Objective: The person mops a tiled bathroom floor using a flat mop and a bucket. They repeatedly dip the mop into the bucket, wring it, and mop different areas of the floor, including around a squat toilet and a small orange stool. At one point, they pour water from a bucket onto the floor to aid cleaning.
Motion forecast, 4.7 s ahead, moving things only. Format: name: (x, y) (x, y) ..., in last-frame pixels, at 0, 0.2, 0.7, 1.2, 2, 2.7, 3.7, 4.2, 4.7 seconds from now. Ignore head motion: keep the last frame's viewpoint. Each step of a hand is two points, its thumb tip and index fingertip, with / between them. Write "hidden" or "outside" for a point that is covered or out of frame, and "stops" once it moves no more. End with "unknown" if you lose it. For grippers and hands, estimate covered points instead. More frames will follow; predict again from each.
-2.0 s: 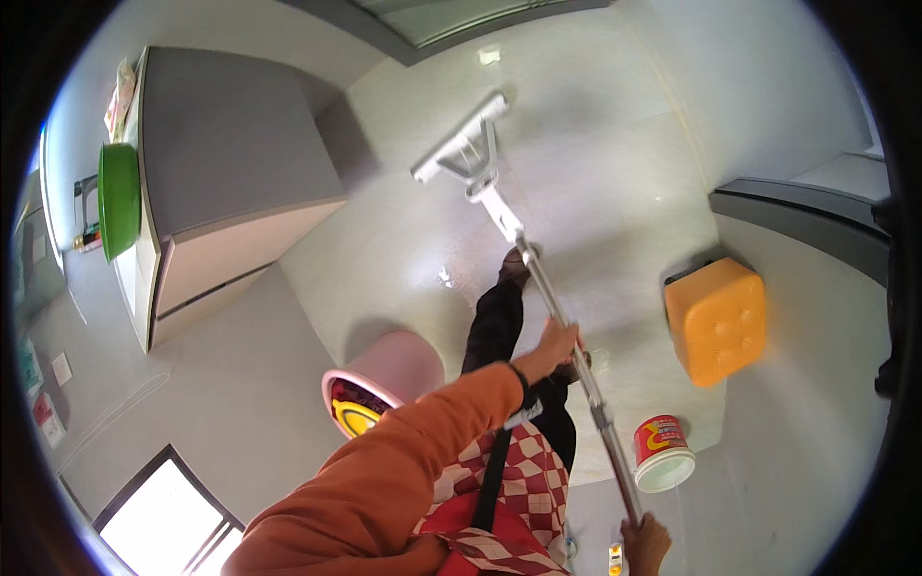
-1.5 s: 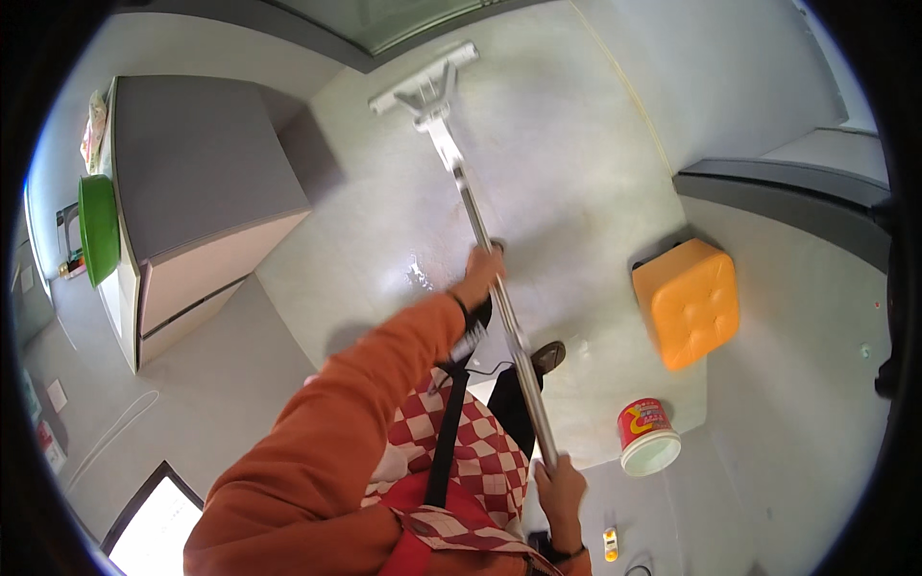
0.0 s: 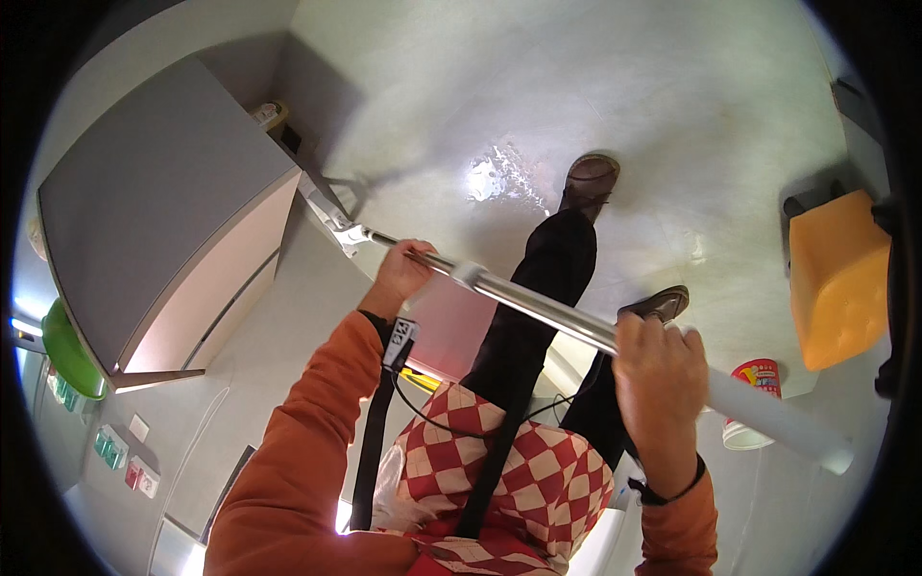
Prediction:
white flat mop with metal handle: (425, 259) (393, 230) (392, 211) (504, 265) (399, 78) (372, 104) (433, 300) (568, 365) (499, 341)
left hand: (418, 242)/(413, 247) (383, 219)/(375, 223) (397, 196)/(390, 202) (523, 257)/(522, 267) (397, 78)/(397, 77) (373, 105)/(373, 104) (457, 257)/(459, 266) (645, 347)/(645, 353) (578, 322)/(571, 318)
right hand: (639, 342)/(637, 355) (543, 274)/(542, 279) (608, 306)/(606, 321) (739, 488)/(742, 500) (693, 82)/(699, 69) (608, 92)/(613, 96) (658, 481)/(666, 492) outside (679, 570)/(693, 566)

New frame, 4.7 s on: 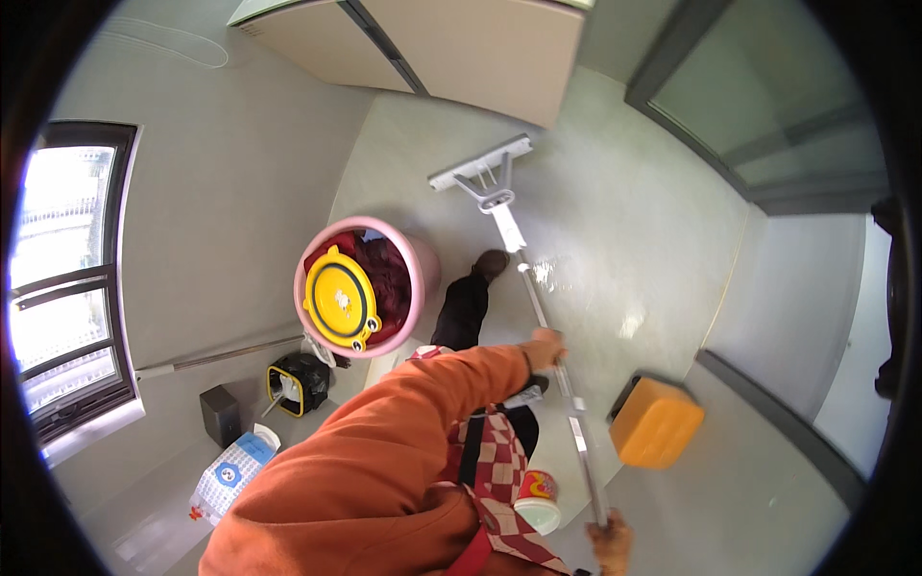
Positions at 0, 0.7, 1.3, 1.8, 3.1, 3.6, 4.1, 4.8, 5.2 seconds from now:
white flat mop with metal handle: (545, 328) (452, 196) (428, 212) (487, 276) (438, 193) (434, 253) (501, 235) (533, 400) (506, 445)
left hand: (562, 357)/(561, 353) (464, 196)/(461, 199) (436, 210)/(434, 216) (500, 278)/(498, 283) (448, 199)/(443, 200) (445, 265)/(440, 265) (507, 242)/(512, 249) (537, 404)/(536, 407) (513, 445)/(511, 446)
right hand: (591, 526)/(602, 521) (468, 346)/(477, 345) (435, 343)/(447, 346) (568, 420)/(577, 412) (473, 325)/(486, 312) (497, 399)/(504, 387) (651, 338)/(656, 327) outside outside

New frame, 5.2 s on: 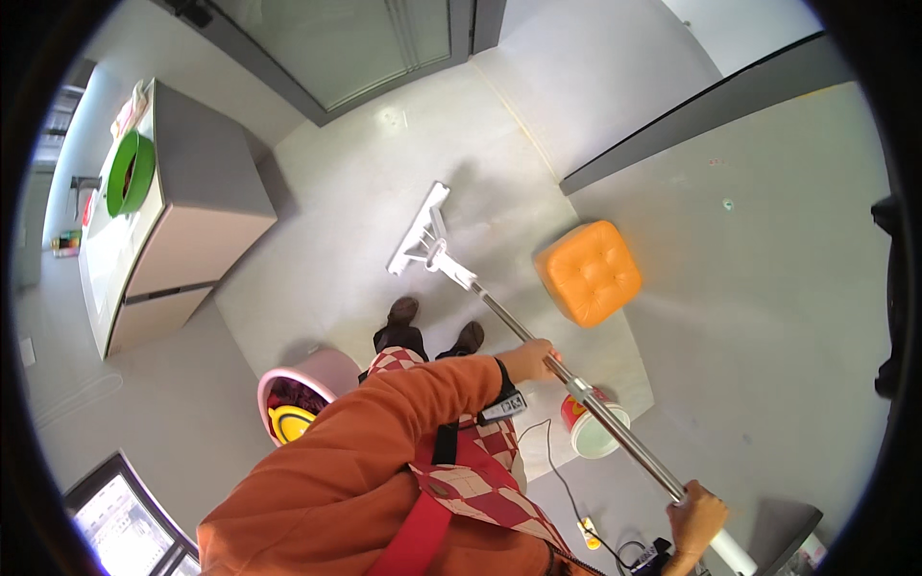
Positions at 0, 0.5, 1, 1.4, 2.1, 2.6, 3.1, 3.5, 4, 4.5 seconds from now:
white flat mop with metal handle: (533, 347) (481, 200) (575, 282) (521, 380) (574, 284) (578, 353) (559, 391) (550, 358) (435, 446) (484, 470)
left hand: (546, 337)/(545, 339) (502, 227)/(505, 229) (580, 302)/(580, 304) (513, 390)/(512, 391) (544, 319)/(544, 316) (559, 367)/(561, 368) (536, 409)/(537, 409) (520, 363)/(519, 364) (415, 441)/(418, 439) (441, 472)/(440, 459)
right hand: (680, 505)/(688, 493) (643, 399)/(657, 378) (646, 518)/(665, 499) outside (592, 526)/(611, 520) outside outside outside outside outside

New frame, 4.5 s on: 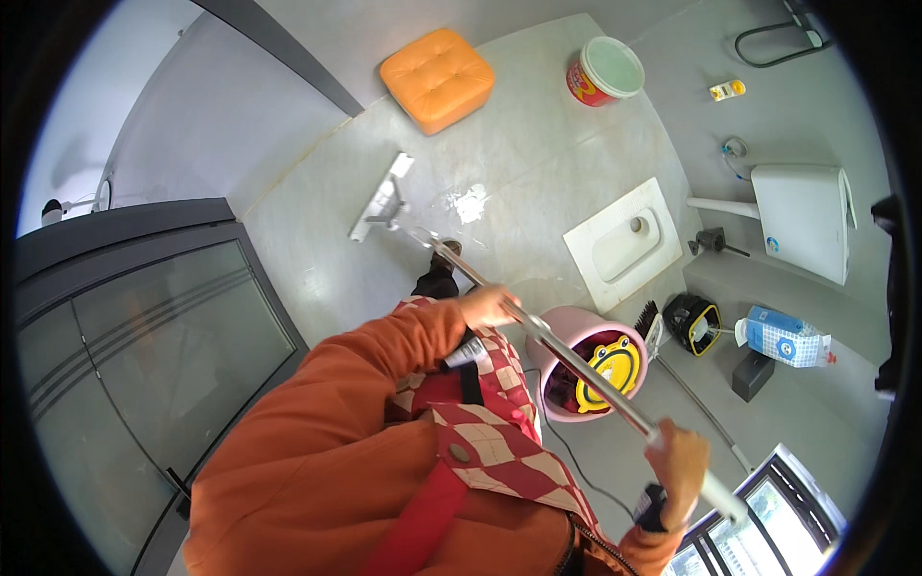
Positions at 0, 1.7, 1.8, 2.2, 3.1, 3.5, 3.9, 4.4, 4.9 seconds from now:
white flat mop with metal handle: (490, 292) (432, 180) (405, 178) (427, 191) (404, 143) (438, 166) (379, 129) (412, 101) (427, 105)
left hand: (517, 318)/(506, 316) (467, 186)/(466, 189) (432, 193)/(430, 196) (458, 220)/(453, 217) (419, 161)/(417, 160) (441, 182)/(440, 181) (379, 145)/(373, 144) (432, 118)/(431, 115) (450, 118)/(452, 116)
right hand: (656, 446)/(662, 433) (650, 244)/(646, 216) (592, 223)/(591, 199) (603, 267)/(601, 238) (576, 150)/(569, 139) (611, 215)/(609, 197) (531, 124)/(529, 124) (614, 134)/(608, 119) (614, 180)/(614, 156)

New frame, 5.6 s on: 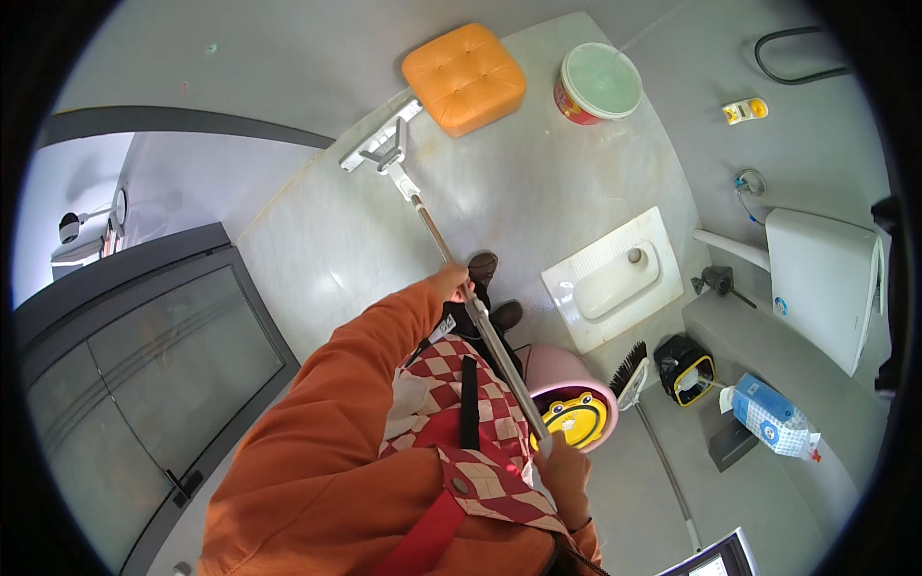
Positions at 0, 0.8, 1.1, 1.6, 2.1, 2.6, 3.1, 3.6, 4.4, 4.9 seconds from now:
white flat mop with metal handle: (457, 275) (476, 317) (425, 230) (463, 180) (450, 225) (449, 301) (596, 440) (543, 393) (613, 307) (465, 129)
left hand: (466, 276)/(469, 278) (498, 306)/(499, 308) (458, 230)/(460, 229) (496, 191)/(502, 191) (470, 239)/(472, 240) (459, 302)/(460, 302) (597, 446)/(598, 446) (533, 367)/(537, 368) (585, 281)/(585, 278) (469, 144)/(467, 150)
right hand: (537, 452)/(555, 443) (602, 486)/(615, 475) (620, 386)/(632, 360) (702, 346)/(713, 311) (578, 442)/(594, 419) (512, 495)/(531, 485) outside (590, 544)/(599, 539) (773, 449)/(776, 448) (826, 151)/(829, 147)

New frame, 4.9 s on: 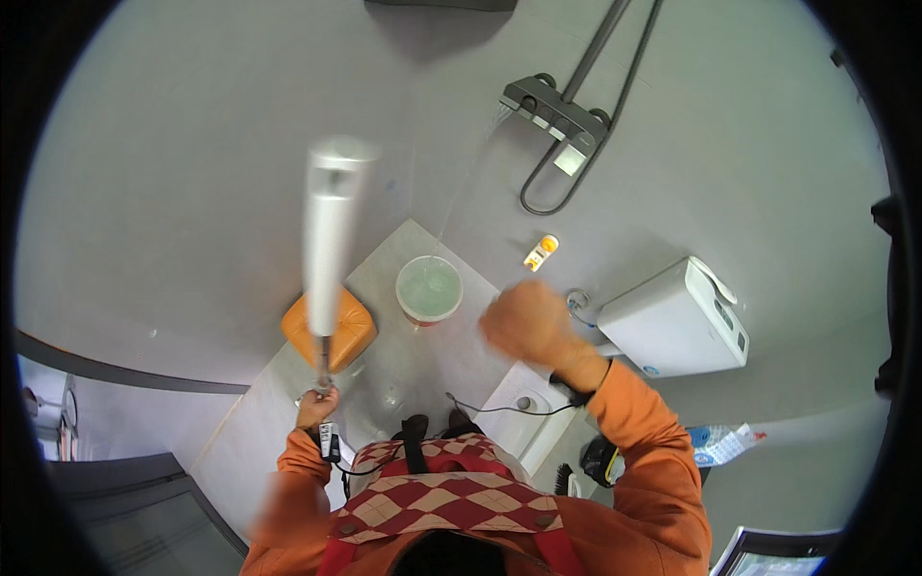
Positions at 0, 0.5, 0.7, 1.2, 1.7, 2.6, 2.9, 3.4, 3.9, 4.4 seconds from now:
white flat mop with metal handle: (323, 383) (284, 461) (302, 496) (326, 500) (337, 488) (344, 510) (327, 486) (326, 471) (336, 488) (342, 497)
orange cushioned stool: (334, 328) (334, 328) (334, 328) (334, 328) (332, 289) (246, 383) stops
red bucket with white rim: (428, 289) (428, 289) (428, 289) (428, 289) (428, 289) (428, 289) (428, 289) (399, 268) (362, 272) (367, 267)
left hand: (328, 393)/(329, 397) (274, 456)/(276, 457) (294, 493)/(298, 485) (318, 502)/(327, 493) (330, 505)/(343, 493) (341, 537)/(346, 529) (315, 503)/(329, 488) (321, 480)/(331, 471) (332, 496)/(342, 487) (338, 505)/(348, 494)
right hand: (499, 324)/(498, 321) (550, 173)/(553, 170) (518, 214)/(517, 205) (402, 301)/(402, 292) (342, 271)/(346, 263) (415, 330)/(421, 329) (446, 271)/(462, 271) (425, 272)/(428, 271) (388, 259)/(393, 255) (394, 260)/(399, 258)

